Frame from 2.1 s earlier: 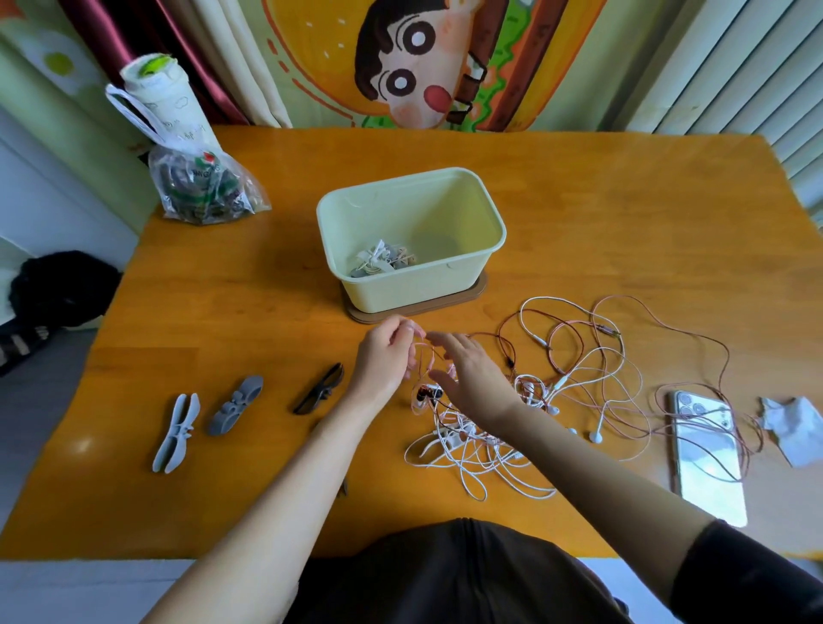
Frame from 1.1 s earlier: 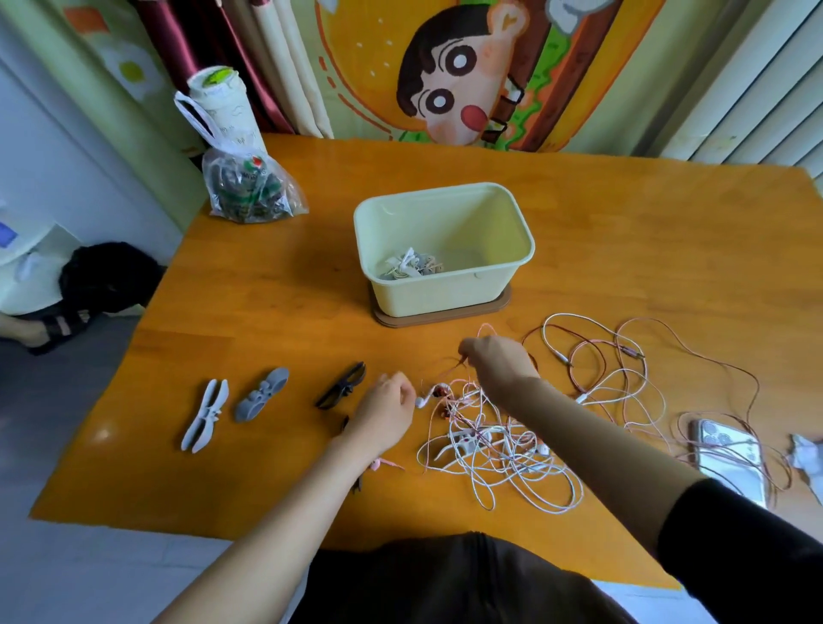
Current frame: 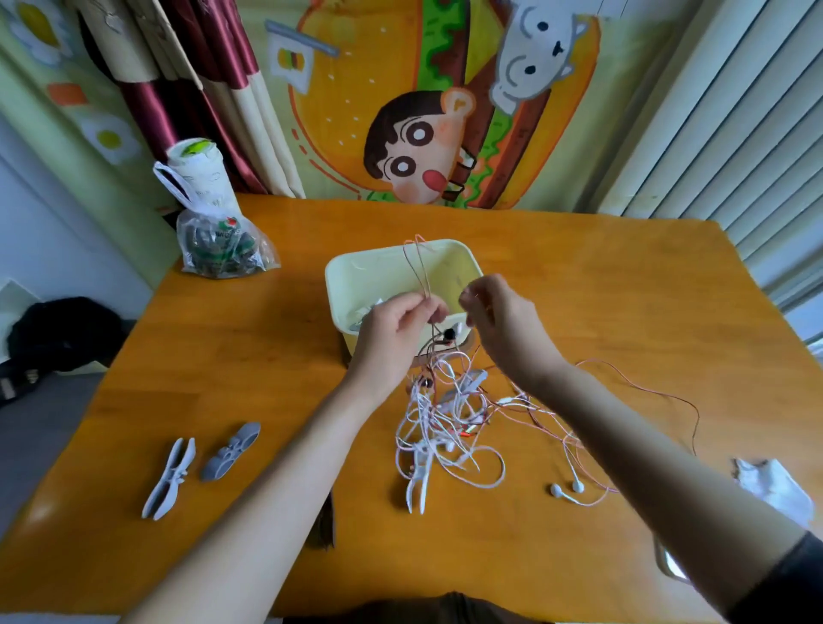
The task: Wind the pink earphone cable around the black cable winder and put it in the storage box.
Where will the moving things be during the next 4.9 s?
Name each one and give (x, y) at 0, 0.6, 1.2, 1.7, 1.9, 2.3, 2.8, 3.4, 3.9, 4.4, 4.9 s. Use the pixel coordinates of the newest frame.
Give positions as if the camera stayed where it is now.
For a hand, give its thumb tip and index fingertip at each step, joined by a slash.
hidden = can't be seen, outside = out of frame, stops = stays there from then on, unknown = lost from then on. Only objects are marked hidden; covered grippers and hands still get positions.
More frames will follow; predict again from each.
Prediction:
pink earphone cable: (426, 286) (439, 302) (489, 235) (469, 283) (473, 291) (455, 339) (469, 316) (457, 316) (442, 347) (450, 373) (443, 390)
left hand: (429, 300)/(448, 317) (436, 341)/(434, 319) (407, 302)/(420, 284) (455, 346)/(457, 331) (440, 363)/(434, 348) (440, 358)/(438, 374) (418, 414)/(418, 436) (424, 350)/(435, 356) (436, 346)/(437, 312) (426, 362)/(437, 370) (428, 416)/(418, 362)
right hand: (460, 294)/(463, 297) (439, 280)/(450, 302) (489, 197)/(496, 229) (479, 238)/(482, 265) (492, 243)/(494, 268) (458, 299)/(462, 320) (478, 281)/(477, 297) (468, 267)/(470, 291) (441, 351)/(456, 370) (459, 382)/(463, 369) (460, 383)/(458, 388)

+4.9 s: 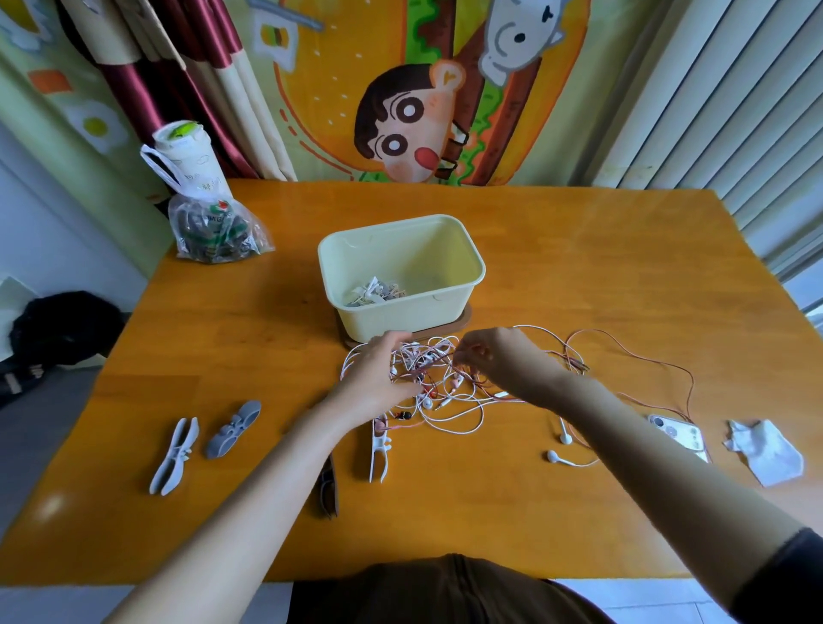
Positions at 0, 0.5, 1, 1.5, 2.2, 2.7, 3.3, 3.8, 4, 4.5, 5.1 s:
pink earphone cable: (437, 360) (420, 375) (440, 278) (427, 348) (440, 353) (453, 314) (449, 337) (444, 335) (435, 330) (466, 343) (448, 329)
tangle of white and red earphones with clips: (437, 383) (420, 388) (465, 383) (455, 410) (451, 409) (477, 384) (470, 404) (468, 411) (470, 410) (482, 405) (467, 420)
left hand: (423, 385)/(412, 334) (349, 333)/(364, 357) (355, 354)/(374, 370) (402, 351)/(422, 315) (403, 345)/(408, 347) (370, 350)/(381, 353) (445, 347)/(457, 323) (399, 303)/(420, 309) (366, 299)/(386, 297) (431, 325)/(452, 293) (403, 287)/(421, 290)
right hand: (454, 352)/(452, 357) (469, 384)/(473, 383) (501, 232)/(501, 240) (439, 346)/(445, 348) (467, 366)/(474, 356) (515, 282)/(515, 284) (454, 342)/(451, 337) (483, 383)/(484, 379) (506, 393)/(508, 392) (488, 342)/(477, 337) (482, 389)/(479, 390)

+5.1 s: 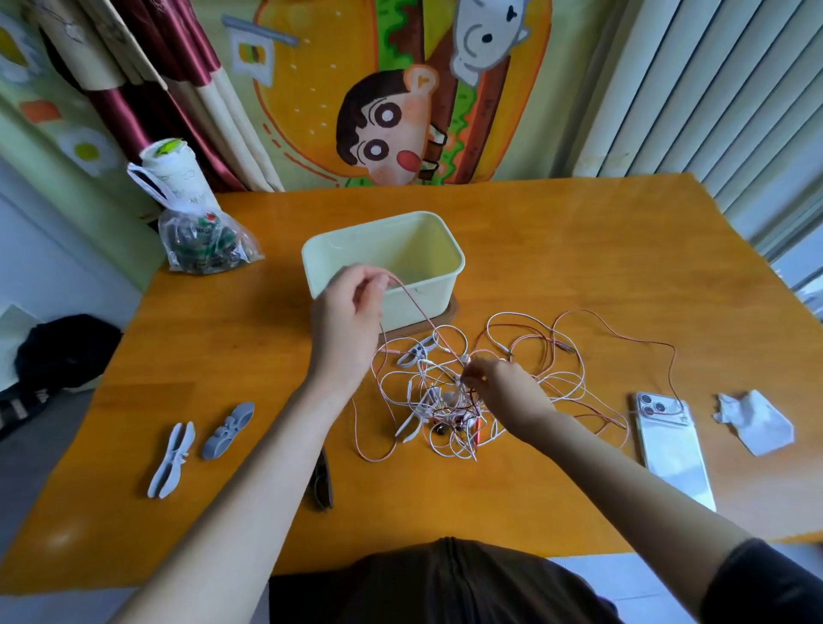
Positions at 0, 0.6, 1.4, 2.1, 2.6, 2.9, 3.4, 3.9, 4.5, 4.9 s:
pink earphone cable: (424, 315) (420, 343) (406, 324) (433, 307) (429, 318) (438, 322) (434, 329) (434, 323) (437, 327) (431, 343)
tangle of white and red earphones with clips: (453, 405) (458, 395) (458, 408) (459, 397) (462, 401) (465, 394) (458, 396) stops
left hand: (374, 275)/(392, 276) (367, 340)/(389, 325) (350, 295)/(367, 293) (425, 313)/(437, 293) (348, 295)/(372, 299) (352, 331)/(362, 294) (423, 314)/(425, 323) (362, 301)/(368, 304) (428, 318)/(435, 302) (378, 326)/(388, 338)
right hand: (464, 374)/(463, 376) (460, 337)/(455, 339) (496, 393)/(498, 396) (443, 304)/(438, 305) (504, 357)/(508, 362) (502, 298)/(496, 304) (441, 332)/(447, 342) (510, 361)/(507, 366) (440, 327)/(429, 329) (483, 350)/(487, 357)

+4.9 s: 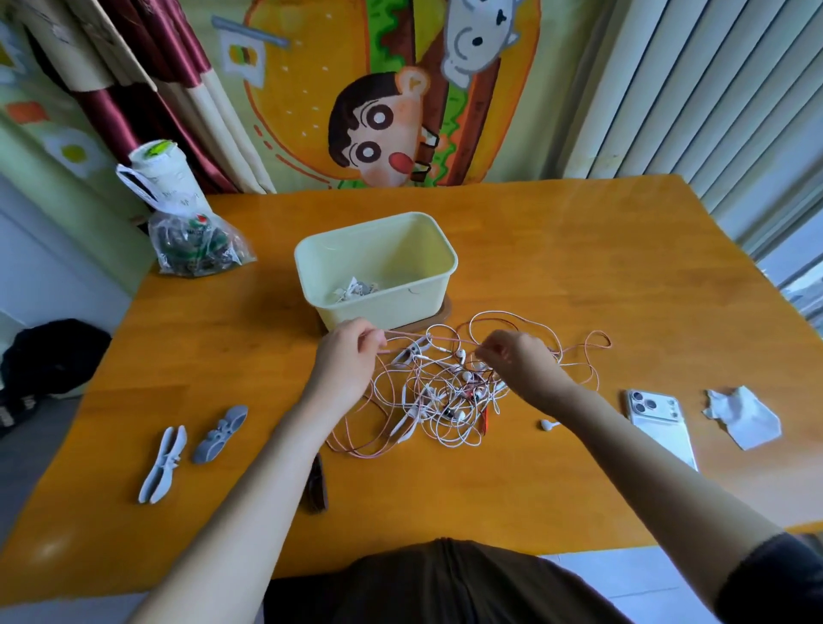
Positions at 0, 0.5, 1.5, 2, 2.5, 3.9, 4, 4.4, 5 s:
pink earphone cable: (424, 342) (418, 352) (413, 346) (431, 351) (425, 317) (402, 337) (388, 373) (423, 361) (425, 362)
tangle of white and red earphones with clips: (450, 395) (450, 394) (449, 402) (447, 409) (447, 404) (446, 401) (447, 400) (445, 405) (442, 410)
left hand: (372, 326)/(382, 338) (357, 360)/(370, 334) (352, 340)/(369, 325) (433, 351)/(434, 352) (387, 282)/(402, 310) (373, 308)/(381, 319) (354, 324)/(358, 317) (402, 353)/(409, 343) (390, 326)/(401, 339)
right hand: (476, 349)/(481, 357) (473, 346)/(473, 349) (496, 361)/(499, 374) (437, 355)/(431, 357) (493, 400)/(488, 399) (476, 370)/(474, 369) (473, 363)/(472, 362) (464, 368)/(454, 374) (456, 383)/(459, 385)

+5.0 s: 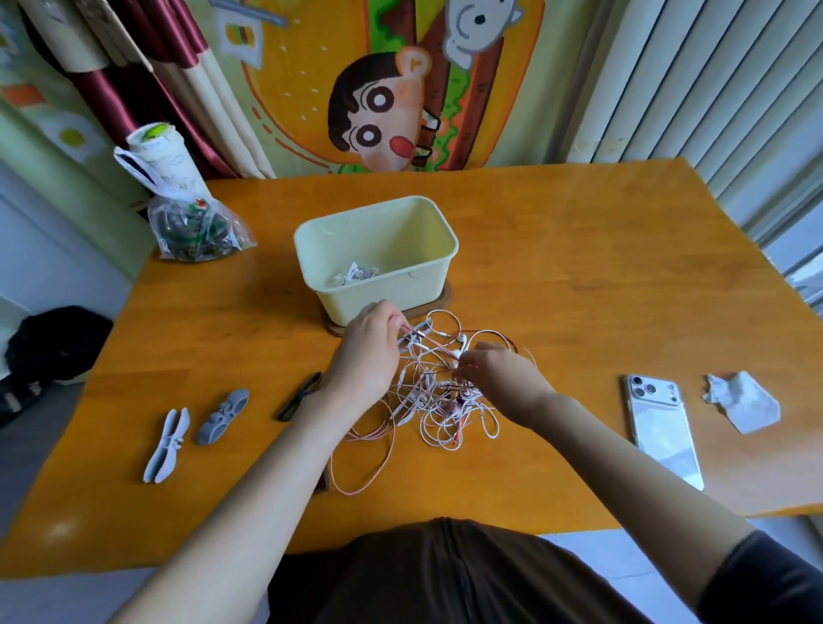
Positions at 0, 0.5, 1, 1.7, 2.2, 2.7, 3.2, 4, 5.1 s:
pink earphone cable: (424, 345) (416, 361) (440, 354) (410, 362) (422, 354) (430, 357) (460, 336) (493, 284) (469, 298)
left hand: (389, 308)/(400, 321) (371, 317)/(381, 300) (431, 347)/(437, 360) (408, 320)/(422, 342) (398, 358)/(402, 363) (432, 344)/(436, 350) (413, 363)/(418, 381) (485, 280)/(497, 292) (460, 293)/(463, 306)
right hand: (455, 366)/(459, 368) (483, 355)/(474, 361) (450, 364)/(449, 362) (460, 357)/(466, 311) (476, 330)/(466, 343) (477, 346)/(463, 308) (540, 299)/(523, 305) (509, 278)/(484, 238) (496, 306)/(472, 297)

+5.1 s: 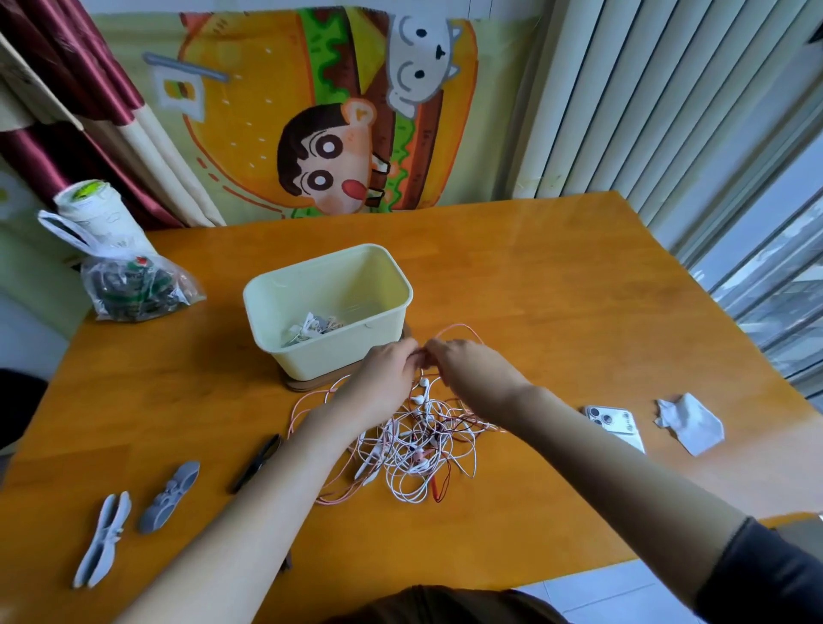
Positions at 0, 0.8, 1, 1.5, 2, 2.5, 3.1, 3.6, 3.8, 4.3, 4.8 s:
pink earphone cable: (424, 352) (418, 366) (438, 355) (443, 369) (454, 362) (441, 375) (438, 380) (482, 375) (447, 386) (454, 379) (419, 365)
left hand: (414, 350)/(419, 361) (419, 360)/(423, 375) (409, 371)/(408, 385) (420, 363)/(422, 388) (395, 379)/(398, 400) (423, 367)/(428, 384) (416, 382)/(417, 400) (394, 393)/(394, 415) (420, 370)/(421, 390) (382, 392)/(386, 415) (397, 363)/(403, 382)
right hand: (451, 359)/(427, 350) (422, 384)/(412, 359) (472, 345)/(457, 357) (482, 372)/(472, 337) (524, 349)/(507, 357) (480, 364)/(474, 325) (461, 366)/(451, 377) (596, 368)/(575, 354) (498, 357)/(481, 329) (536, 355)/(513, 354) (526, 365)/(502, 318)

